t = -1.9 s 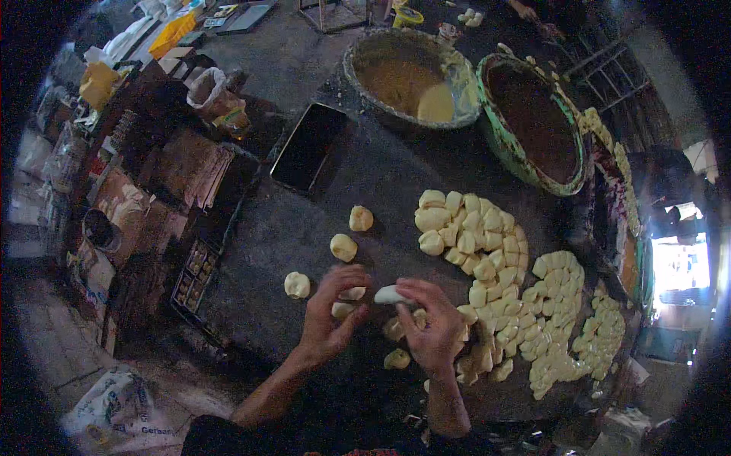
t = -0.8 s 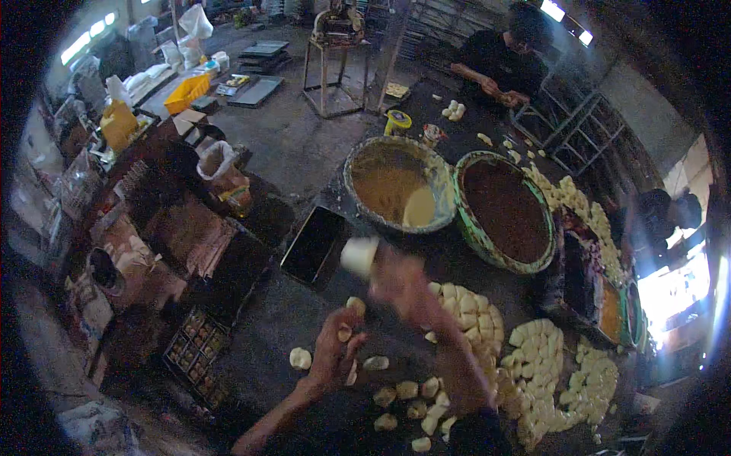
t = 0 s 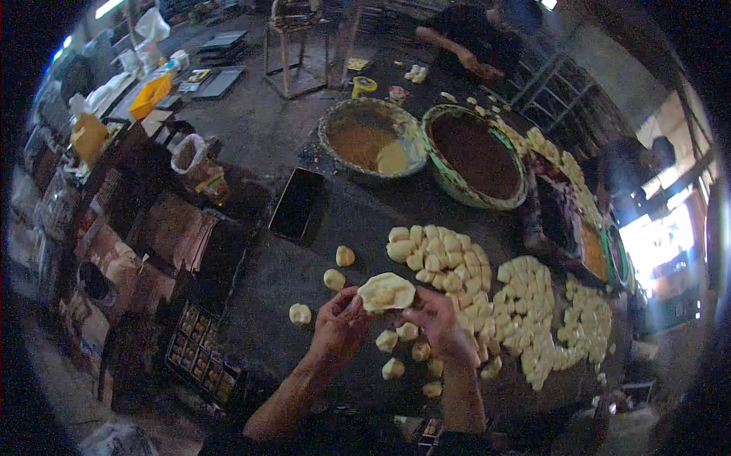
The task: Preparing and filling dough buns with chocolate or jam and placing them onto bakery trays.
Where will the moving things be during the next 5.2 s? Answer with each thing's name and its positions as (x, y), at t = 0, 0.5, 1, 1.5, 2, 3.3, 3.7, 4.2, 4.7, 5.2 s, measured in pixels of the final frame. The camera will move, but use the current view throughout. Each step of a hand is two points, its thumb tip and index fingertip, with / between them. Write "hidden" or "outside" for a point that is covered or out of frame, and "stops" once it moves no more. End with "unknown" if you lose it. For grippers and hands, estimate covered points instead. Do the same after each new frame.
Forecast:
pale dough piece: (386, 293) (297, 376) (260, 435) (337, 389) (378, 336) hidden (368, 326) stops
pale dough piece: hidden hidden hidden hidden hidden (393, 350) (349, 159) (390, 204) (336, 368) (250, 417)
left hand: (354, 295)/(366, 292) (289, 390)/(299, 370) (246, 429)/(245, 421) (327, 375)/(337, 363) (368, 339)/(370, 326) (408, 360)/(415, 334) (340, 290)/(329, 282) (343, 307)/(341, 298) (316, 370)/(324, 351) (247, 412)/(243, 400)
right hand: (411, 300)/(392, 298) (321, 399)/(326, 386) (255, 407)/(251, 402) (354, 397)/(343, 389) (381, 338)/(379, 332) (392, 364)/(382, 354) (362, 182)/(361, 182) (393, 182)/(383, 193) (354, 360)/(360, 354) (258, 403)/(256, 400)

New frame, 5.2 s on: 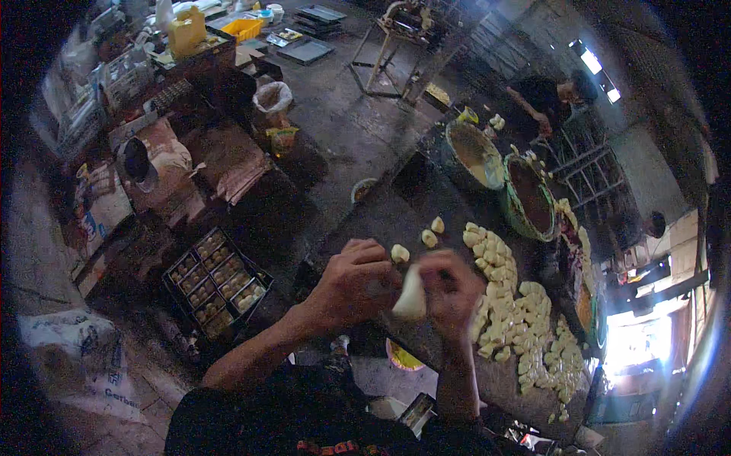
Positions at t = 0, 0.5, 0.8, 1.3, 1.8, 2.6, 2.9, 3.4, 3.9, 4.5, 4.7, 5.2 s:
oval filled dough bun: (430, 276) (430, 276) (430, 276) (430, 276) (430, 276) (430, 276) (430, 276) (430, 276) (430, 276) (430, 276) (430, 276) (442, 267)
pale dough piece: (410, 294) (440, 287) (455, 281) stops
pale dough piece: (428, 238) (428, 238) (428, 238) (428, 238) (428, 255) (467, 182) (457, 243) (395, 261) (430, 297) (466, 304) (456, 300) (443, 288)
left hand: (390, 298)/(401, 282) (435, 286)/(434, 287) (455, 292)/(456, 285) (451, 276)/(457, 273) (423, 264)/(430, 246) (430, 223)/(427, 224) (452, 232)/(451, 232) (403, 240)/(405, 244) (409, 299)/(433, 276) (469, 305)/(469, 292) (458, 295)/(461, 286) (436, 273)/(435, 266)
right hand: (431, 278)/(423, 278) (447, 309)/(443, 294) (461, 288)/(461, 281) (463, 286)/(468, 278) (434, 263)/(433, 249) (469, 174)/(471, 179) (480, 232)/(466, 233) (407, 286)/(410, 282) (432, 286)/(426, 286) (476, 294)/(475, 294) (463, 295)/(460, 295) (452, 296)/(452, 271)

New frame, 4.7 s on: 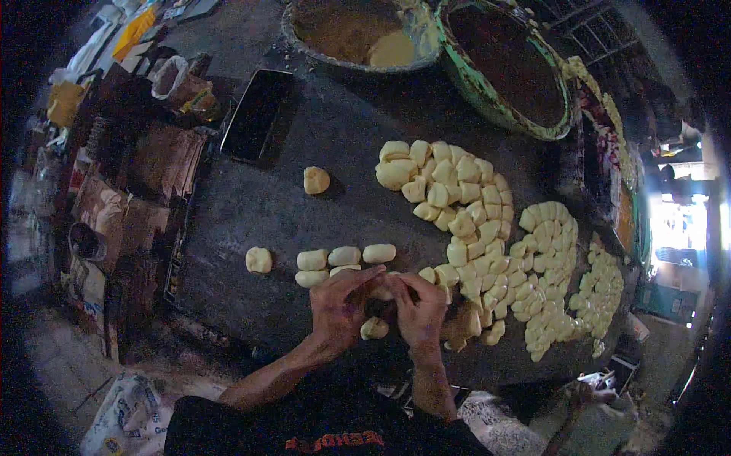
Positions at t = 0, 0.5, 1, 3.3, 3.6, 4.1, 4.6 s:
oval filled dough bun: (344, 255) (356, 248) (368, 241) hidden hidden hidden hidden
oval filled dough bun: (312, 260) (329, 241) (347, 221) hidden hidden hidden hidden
oval filled dough bun: (311, 278) (323, 263) (337, 245) hidden hidden hidden hidden
pale dough piece: (345, 270) (351, 264) (358, 258) hidden hidden hidden hidden
pale dough piece: (383, 291) (376, 258) (373, 263) hidden hidden hidden hidden
pale dough piece: hidden hidden hidden hidden (408, 354) (419, 305) (355, 22)
pale dough piece: hidden hidden hidden (403, 283) (356, 233) stops
left hand: (376, 291)/(379, 274) (342, 253)/(340, 241) (287, 301)/(291, 293) (402, 329)/(407, 311) (405, 319)/(417, 308) (422, 319)/(448, 275) (296, 230)/(293, 220)
right hand: (390, 285)/(388, 282) (389, 271)/(377, 234) (346, 243)/(351, 212) (438, 346)/(447, 337) (401, 349)/(417, 339) (404, 303)/(415, 274) (357, 34)/(356, 30)

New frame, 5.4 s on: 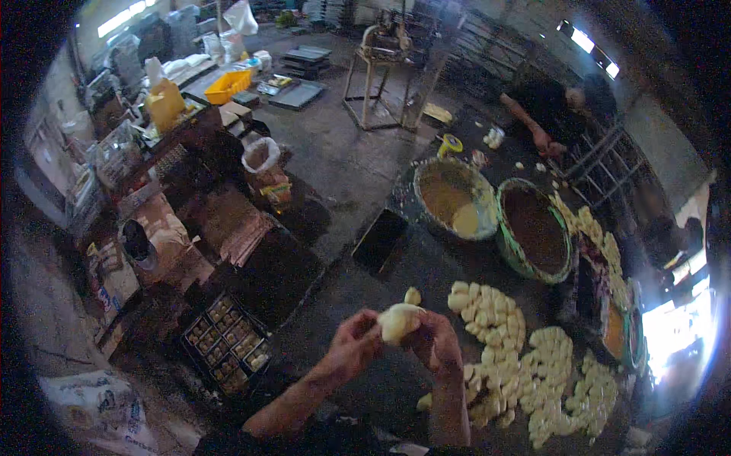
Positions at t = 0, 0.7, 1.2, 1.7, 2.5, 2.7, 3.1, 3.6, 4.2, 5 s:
pale dough piece: (400, 323) (252, 367) (298, 405) (376, 375) (388, 343) stops
pale dough piece: (365, 338) (365, 338) (365, 338) (365, 338) (365, 338) (368, 338) (378, 358) (386, 289) (455, 251) (278, 373)
left hand: (382, 331)/(388, 325) (251, 361)/(257, 353) (278, 410)/(280, 399) (374, 381)/(381, 370) (256, 326)/(289, 318) (223, 331)/(248, 322) (322, 362)/(347, 346) (390, 326)/(387, 315) (392, 326)/(391, 318) (268, 382)/(278, 373)
right hand: (421, 316)/(406, 316) (268, 395)/(256, 387) (296, 397)/(298, 393) (389, 387)/(377, 369) (360, 354)/(372, 350) (366, 340)/(372, 329) (384, 368)/(389, 354) (409, 321)/(400, 316) (457, 228)/(447, 235) (289, 416)/(285, 400)

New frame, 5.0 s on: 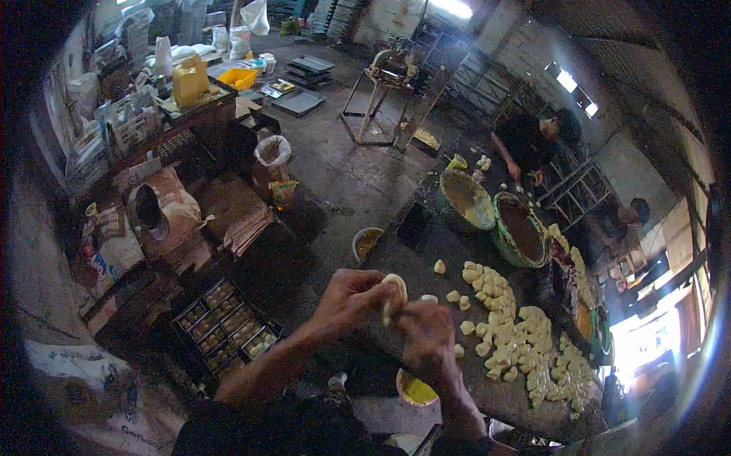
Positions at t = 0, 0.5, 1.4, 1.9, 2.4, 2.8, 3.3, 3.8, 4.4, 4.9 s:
pale dough piece: (393, 293) (401, 329) (432, 311) stops
pale dough piece: (440, 267) (440, 267) (440, 267) (442, 266) (451, 279) (515, 240) (473, 278) (421, 302) (435, 324) (441, 323)
left hand: (395, 295)/(394, 292) (398, 345)/(406, 327) (431, 313)/(435, 302) (423, 312)/(427, 301) (467, 283)/(469, 274) (458, 282)/(455, 279) (462, 279)/(463, 278) (424, 291)/(426, 290) (420, 331)/(430, 314) (446, 324)/(444, 317)
right hand: (393, 338)/(396, 318) (416, 329)/(419, 317) (432, 318)/(434, 314) (442, 272)/(443, 268) (459, 297)/(456, 284) (515, 233)/(514, 244) (483, 286)/(478, 284) (427, 325)/(430, 315) (438, 319)/(438, 318) (444, 325)/(443, 314)

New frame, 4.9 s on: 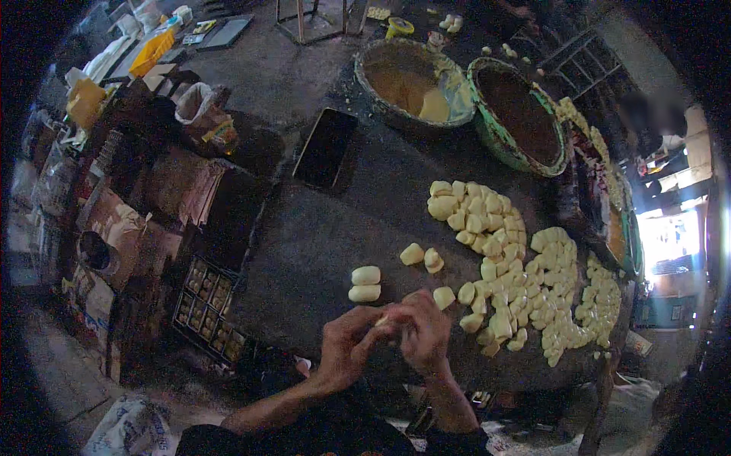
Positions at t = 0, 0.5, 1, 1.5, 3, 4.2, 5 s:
pale dough piece: (384, 321) (392, 273) (393, 275) (395, 278) (395, 278) (395, 278) hidden
pale dough piece: (411, 254) (411, 254) (415, 307) (433, 85) (299, 406) (391, 295) hidden
pale dough piece: (434, 260) (434, 260) (434, 260) (434, 260) (434, 260) (434, 260) (423, 293)
left hand: (389, 326)/(388, 309) (381, 287)/(391, 273) (408, 324)/(417, 293) (358, 221)/(348, 213) (259, 427)/(252, 435) (361, 293)/(371, 267) (413, 302)/(421, 263)
right hand: (392, 318)/(385, 306) (403, 280)/(408, 271) (409, 310)/(406, 289) (418, 102)/(420, 90) (279, 410)/(282, 401) (404, 303)/(396, 277) (416, 294)/(413, 276)

